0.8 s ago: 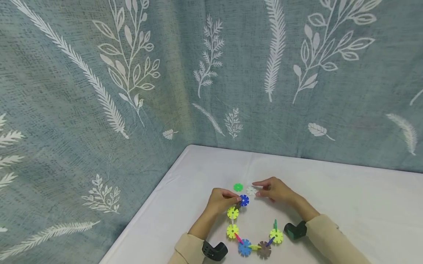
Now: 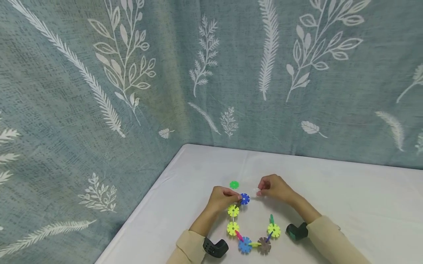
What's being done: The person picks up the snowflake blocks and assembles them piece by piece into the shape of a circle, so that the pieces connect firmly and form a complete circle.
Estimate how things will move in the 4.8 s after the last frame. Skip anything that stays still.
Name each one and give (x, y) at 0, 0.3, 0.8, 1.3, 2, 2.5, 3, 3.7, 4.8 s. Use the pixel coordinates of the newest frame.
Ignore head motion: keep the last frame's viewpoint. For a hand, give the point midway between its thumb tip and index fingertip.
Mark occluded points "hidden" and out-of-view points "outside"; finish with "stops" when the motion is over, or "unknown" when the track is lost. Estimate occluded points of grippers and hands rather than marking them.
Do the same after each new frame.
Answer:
chain of colorful snowflake blocks: (245, 246) (251, 245) (259, 245) (262, 246) (257, 248) (247, 243) (255, 242) (264, 249) (276, 247)
white snowflake block: (254, 197) (257, 197) (256, 195) (254, 199) (243, 204) (233, 202) (241, 201) (253, 200) (253, 202)
bright green snowflake block: (234, 185) (234, 185) (234, 185) (234, 185) (234, 185) (234, 185) (253, 191) (260, 200) (260, 204)
left hand: (231, 195) (235, 195) (235, 194) (232, 198) (233, 201) (223, 199) (230, 197) (244, 198) (249, 203)
right hand: (249, 191) (252, 197) (250, 195) (246, 197) (237, 191) (226, 182) (244, 185) (250, 194) (258, 205)

